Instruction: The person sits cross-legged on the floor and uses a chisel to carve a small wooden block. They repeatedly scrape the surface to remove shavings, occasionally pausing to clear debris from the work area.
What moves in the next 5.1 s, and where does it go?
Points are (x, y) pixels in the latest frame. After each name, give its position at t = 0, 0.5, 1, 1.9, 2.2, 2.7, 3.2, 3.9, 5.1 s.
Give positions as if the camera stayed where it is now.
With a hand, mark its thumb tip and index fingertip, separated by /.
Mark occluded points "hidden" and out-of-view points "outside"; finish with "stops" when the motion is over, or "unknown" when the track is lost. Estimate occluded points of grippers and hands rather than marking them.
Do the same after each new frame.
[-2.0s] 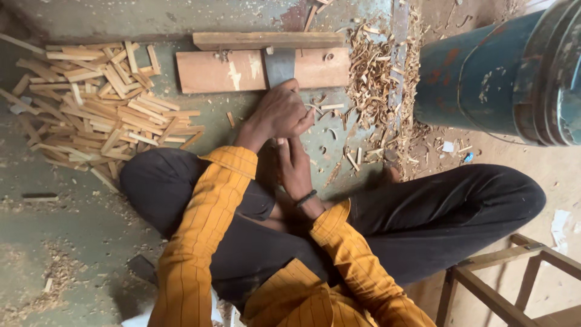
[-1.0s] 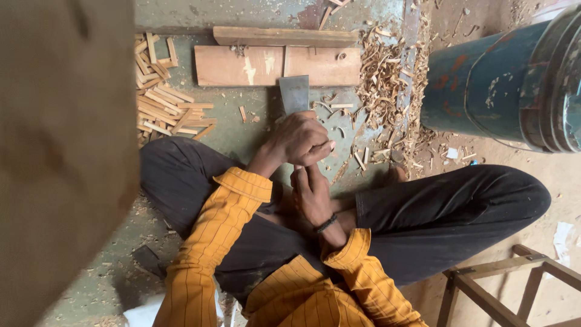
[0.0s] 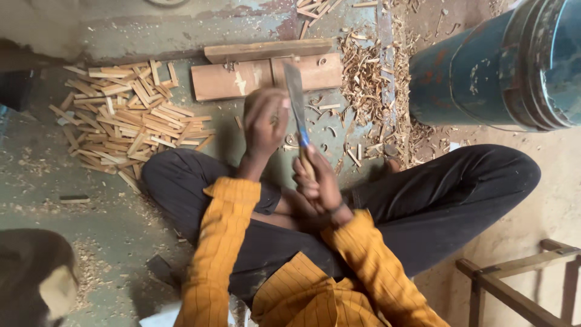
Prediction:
metal scraper chisel with blue-collared handle: (300, 118) (345, 141) (319, 146) (291, 122) (284, 102) (286, 106) (337, 140) (310, 146) (333, 137)
small thin wooden strip: (272, 71) (268, 62) (272, 67) (272, 67) (272, 67) (274, 63) (276, 61) (286, 117) (262, 83)
left hand: (288, 102)/(287, 99) (268, 68)/(265, 63) (275, 83)/(275, 83) (320, 143)/(303, 151) (312, 120)/(294, 128) (275, 99)/(276, 93) (266, 72)/(264, 59) (292, 119)/(290, 118) (261, 74)/(259, 65)
right hand: (312, 152)/(301, 136) (346, 180)/(333, 165) (323, 182)/(322, 160) (298, 164)/(298, 161) (291, 144)/(290, 139) (290, 144)/(291, 123) (336, 173)/(333, 156) (322, 182)/(305, 174) (334, 173)/(319, 165)

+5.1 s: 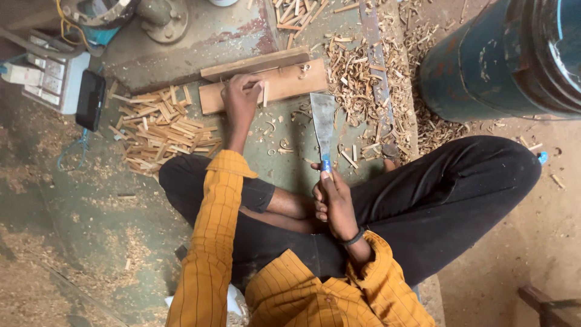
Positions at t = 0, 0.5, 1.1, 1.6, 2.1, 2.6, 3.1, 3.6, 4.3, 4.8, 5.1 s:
metal scraper chisel with blue-collared handle: (324, 139) (329, 137) (282, 135) (283, 125) (277, 111) (287, 134) (282, 111) (311, 149) (296, 150) (289, 135) (289, 132)
small thin wooden strip: (265, 94) (268, 74) (277, 80) (277, 80) (277, 80) (277, 80) (274, 80) (269, 79) stops
left hand: (262, 86)/(260, 78) (271, 87)/(272, 77) (314, 133)/(299, 141) (318, 128)/(296, 140) (315, 111)/(295, 121) (323, 137)/(303, 146) (317, 115)/(298, 125) (279, 93)/(272, 92) (279, 101)/(279, 103) (321, 143)/(302, 155) (321, 138)/(300, 150)
right hand: (325, 174)/(313, 167) (330, 169)/(320, 163) (292, 164)/(294, 157) (287, 154)/(288, 150) (283, 139)/(284, 139) (291, 161)/(290, 161) (289, 141)/(290, 139) (311, 179)/(313, 177) (301, 176)/(307, 171) (296, 171)/(305, 162) (292, 165)/(299, 159)

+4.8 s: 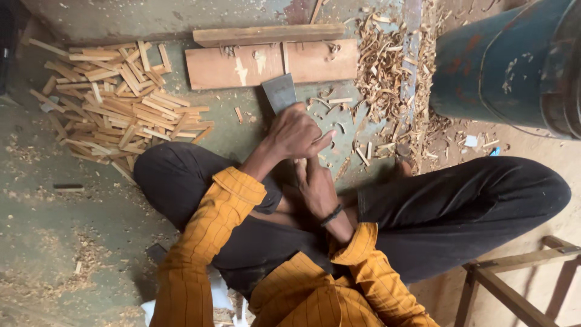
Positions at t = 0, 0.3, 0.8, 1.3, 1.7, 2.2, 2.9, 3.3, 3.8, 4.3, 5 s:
metal scraper chisel with blue-collared handle: (291, 119) (288, 114) (287, 104) (409, 159) (504, 206) (505, 210) (513, 191) (525, 194) (533, 188) (530, 207) (453, 179)
left hand: (332, 134)/(306, 143) (327, 125)/(299, 135) (330, 126)/(307, 132) (306, 79)/(305, 54) (308, 90)/(310, 76) (337, 85)/(320, 66) (223, 58)/(224, 40) (128, 70)/(115, 55) (131, 54)/(120, 43) (269, 53)/(262, 47) (272, 67)/(273, 50)
right hand: (298, 161)/(305, 150) (292, 153)/(297, 145) (296, 147)/(301, 142) (402, 204)/(391, 202) (472, 240)/(454, 227) (483, 243)/(459, 224) (485, 226)/(468, 210) (501, 218)/(483, 202) (501, 226)/(484, 211) (498, 240)/(481, 222) (420, 219)/(427, 197)

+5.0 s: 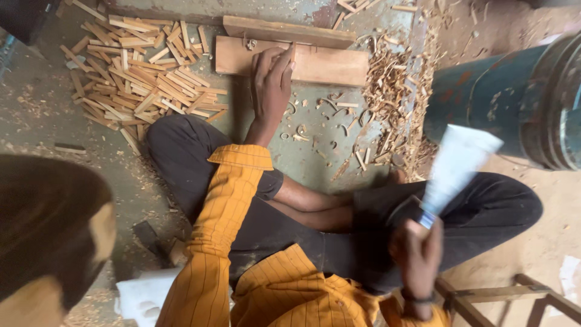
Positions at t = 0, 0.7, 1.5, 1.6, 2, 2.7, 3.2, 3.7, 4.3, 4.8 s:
metal scraper chisel with blue-collared handle: (440, 191) (286, 119) (293, 103) (309, 118) (381, 159) (460, 231) (463, 223) stops
left hand: (292, 68)/(295, 52) (322, 145)/(288, 145) (329, 135)/(300, 135) (338, 140)/(325, 138) (291, 69)/(282, 50) (306, 87)/(306, 82) (285, 64)/(284, 54) (289, 65)/(285, 62) (288, 63)/(288, 58) (332, 119)/(332, 110)
right hand: (407, 225)/(415, 206) (295, 163)/(289, 160) (301, 151)/(297, 145) (316, 169)/(317, 154) (379, 199)/(388, 172) (441, 259)/(439, 239) (443, 254)/(444, 231) stops

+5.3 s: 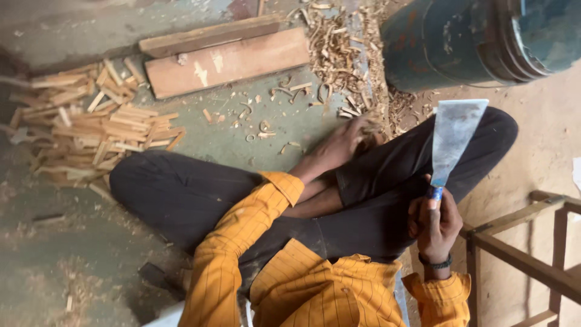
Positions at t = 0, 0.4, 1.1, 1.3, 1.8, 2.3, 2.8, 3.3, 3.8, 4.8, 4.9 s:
metal scraper chisel with blue-collared handle: (444, 165) (442, 167) (442, 168) (442, 158) (439, 156) (442, 159) (444, 158) (274, 122) (263, 113) (255, 95) (252, 86)
small thin wooden strip: hidden hidden hidden hidden hidden (211, 62) (228, 48) stops
left hand: (358, 135)/(367, 112) (203, 90)/(198, 81) (104, 161)/(88, 155) (92, 155)/(83, 152) (118, 140)/(97, 126) (215, 61)/(211, 55) (236, 63)/(233, 57) (299, 121)/(290, 127) (297, 127)/(280, 138) (286, 104)/(271, 118) (284, 100)/(268, 113)
right hand: (435, 200)/(430, 179) (432, 182)/(422, 178) (437, 194)/(429, 181) (434, 195)/(427, 176) (430, 194)/(423, 173) (431, 194)/(425, 174) (433, 192)/(427, 174) (292, 161)/(290, 151) (277, 156)/(275, 154) (266, 135)/(266, 125) (262, 128)/(263, 118)

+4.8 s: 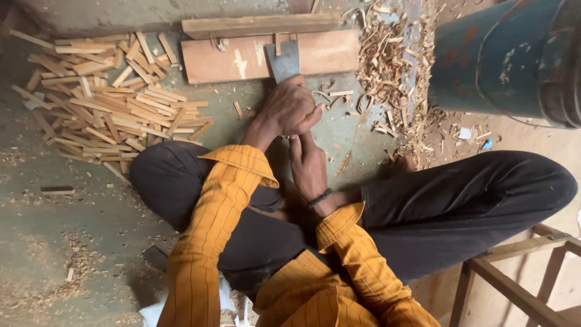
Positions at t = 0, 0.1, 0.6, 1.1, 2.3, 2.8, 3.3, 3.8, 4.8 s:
metal scraper chisel with blue-collared handle: (290, 93) (289, 83) (292, 96) (377, 144) (373, 126) (366, 123) (347, 123) (290, 121) (284, 94)
small thin wooden strip: (278, 45) (278, 45) (278, 45) (283, 49) (300, 79) (282, 56) (266, 35) (274, 45) (274, 45)
left hand: (321, 108)/(302, 118) (320, 103)/(300, 113) (327, 113)/(304, 124) (284, 56)/(274, 55) (289, 94)/(286, 85) (278, 50)/(278, 48) (273, 51)/(270, 42) (337, 133)/(305, 143) (329, 113)/(299, 124)
right hand: (295, 137)/(296, 125) (293, 130)/(294, 118) (300, 140)/(295, 126) (364, 187)/(369, 159) (359, 166)/(355, 163) (353, 163)/(348, 151) (343, 164)/(340, 148) (299, 164)/(299, 152) (290, 142)/(290, 135)

